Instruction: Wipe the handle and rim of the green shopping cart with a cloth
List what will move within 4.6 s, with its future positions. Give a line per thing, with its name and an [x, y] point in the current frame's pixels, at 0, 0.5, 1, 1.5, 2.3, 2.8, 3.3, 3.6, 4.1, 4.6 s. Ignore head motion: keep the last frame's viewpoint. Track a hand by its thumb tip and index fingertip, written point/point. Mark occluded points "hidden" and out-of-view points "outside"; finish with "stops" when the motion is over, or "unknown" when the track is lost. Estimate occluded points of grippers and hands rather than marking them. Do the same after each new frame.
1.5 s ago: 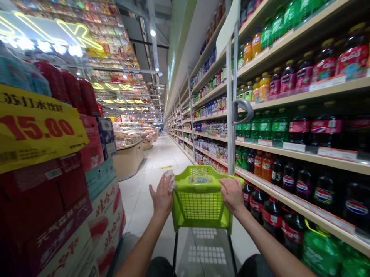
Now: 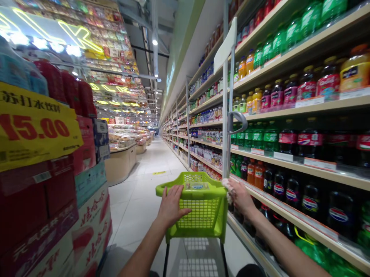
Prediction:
crumpled white cloth: [227, 187] [228, 186] [220, 189] [226, 186] [213, 184] [203, 182] [203, 182] [212, 181] stops
left hand: [190, 208]/[184, 187] [186, 206]/[182, 187] [182, 205]/[179, 187] [183, 205]/[180, 187] [182, 203]/[178, 187] [185, 204]/[182, 186] stops
right hand: [230, 189]/[223, 184] [232, 188]/[225, 183] [228, 196]/[222, 188] [229, 192]/[227, 184] [212, 198]/[211, 186] [200, 198]/[198, 186] [208, 192]/[202, 184] [216, 188]/[212, 181] stops

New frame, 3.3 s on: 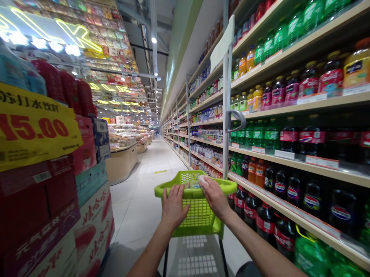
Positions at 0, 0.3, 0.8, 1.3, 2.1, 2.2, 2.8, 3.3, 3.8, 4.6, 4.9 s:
crumpled white cloth: [203, 181] [213, 180] [210, 181] [211, 180] [232, 177] [227, 179] [207, 175] [201, 189] [192, 187] [220, 184] [193, 190]
left hand: [187, 203]/[184, 185] [188, 203]/[185, 185] [187, 202]/[185, 185] [187, 203]/[185, 185] [188, 203]/[186, 185] [188, 203]/[186, 185] [190, 203]/[187, 185] [191, 205]/[188, 186] [179, 201]/[177, 186] [183, 204]/[182, 186] [185, 203]/[183, 186]
right hand: [208, 191]/[202, 182] [217, 187]/[212, 180] [214, 190]/[209, 182] [216, 189]/[210, 181] [236, 179]/[232, 175] [229, 183]/[224, 178] [211, 182]/[208, 170] [200, 194]/[197, 184] [194, 195]/[188, 185] [218, 188]/[214, 177] [197, 196]/[191, 184]

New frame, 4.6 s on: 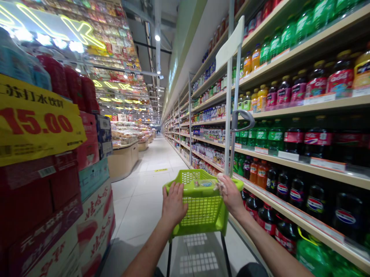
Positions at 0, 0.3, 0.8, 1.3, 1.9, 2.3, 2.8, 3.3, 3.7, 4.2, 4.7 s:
green shopping cart: [199, 202] [199, 201] [199, 201] [199, 201] [198, 201] [198, 200] [195, 200] [184, 207] [181, 210] [175, 213] [179, 215]
crumpled white cloth: [221, 183] [194, 189] [203, 181] [178, 183] [188, 183] [175, 186] [214, 191] [214, 190] [210, 191] [203, 192] [192, 196]
left hand: [185, 202]/[183, 185] [187, 201]/[185, 184] [201, 181]/[198, 171] [179, 187]/[182, 180] [182, 189]/[187, 182] [173, 181]/[175, 183] [212, 196]/[217, 193] [209, 201]/[214, 192] [205, 201]/[212, 192] [200, 201]/[205, 192] [189, 205]/[195, 195]
right hand: [220, 187]/[216, 176] [199, 194]/[193, 183] [197, 198]/[197, 176] [218, 192]/[214, 183] [214, 191]/[213, 182] [211, 193]/[210, 182] [221, 185]/[216, 180] [227, 188]/[221, 187] [223, 189]/[221, 187] [219, 191]/[219, 186] [213, 195]/[212, 191]

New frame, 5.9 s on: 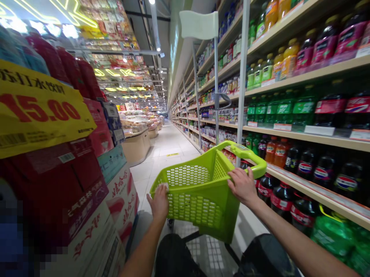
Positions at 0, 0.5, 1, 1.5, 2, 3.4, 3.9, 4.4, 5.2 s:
green shopping cart: [201, 191] [201, 190] [199, 188] [201, 191] [199, 189] [199, 188] [202, 186] [204, 185] [207, 186]
crumpled white cloth: [164, 188] [172, 185] [185, 181] [233, 191] [228, 191] [229, 188] [214, 182] [197, 179] [168, 201]
left hand: [163, 194]/[167, 185] [172, 194]/[174, 184] [185, 192]/[188, 181] [227, 193]/[229, 185] [207, 196]/[200, 178] [202, 196]/[201, 181] [197, 200]/[196, 183] [188, 201]/[187, 185] [156, 208]/[162, 193]
right hand: [228, 178]/[228, 174] [228, 178]/[226, 173] [228, 179]/[224, 172] [236, 195]/[233, 179] [234, 204]/[224, 195] [234, 197]/[223, 189] [220, 195]/[210, 188] [203, 195]/[194, 189] [170, 215]/[163, 210]

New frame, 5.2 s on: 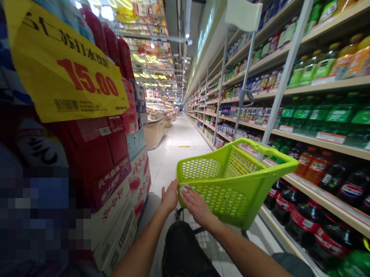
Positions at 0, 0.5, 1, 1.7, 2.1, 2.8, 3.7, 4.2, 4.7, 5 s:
green shopping cart: [228, 185] [224, 178] [220, 173] [221, 172] [222, 175] [220, 183] [220, 187] stops
crumpled white cloth: [185, 190] [205, 173] [220, 179] [239, 173] [252, 171] [302, 163] [287, 160] [283, 161] [269, 162] [244, 169]
left hand: [173, 194]/[179, 181] [190, 187]/[194, 174] [199, 186]/[203, 174] [223, 183]/[226, 171] [226, 183]/[227, 170] [224, 197]/[225, 176] [224, 199]/[224, 178] unknown
right hand: [186, 204]/[180, 198] [209, 190]/[202, 183] [222, 189]/[213, 183] [242, 188]/[234, 179] [256, 185]/[246, 176] [299, 181]/[293, 164] [279, 168]/[270, 159] [281, 163]/[271, 157] [280, 170]/[270, 161] [256, 179]/[244, 171]

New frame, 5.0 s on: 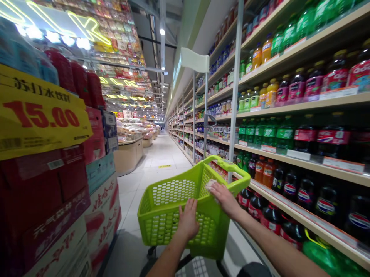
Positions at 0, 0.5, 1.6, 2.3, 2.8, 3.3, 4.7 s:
green shopping cart: [190, 208] [190, 207] [195, 204] [202, 204] [208, 201] [210, 201] [207, 202]
crumpled white cloth: [211, 185] [210, 190] hidden [199, 196] [198, 197] [188, 203] [177, 221]
left hand: [196, 225]/[196, 201] [198, 221]/[197, 199] [184, 223]/[183, 201] [177, 231]/[174, 206] [177, 232]/[176, 209] [180, 223]/[178, 205] [171, 219]/[177, 212]

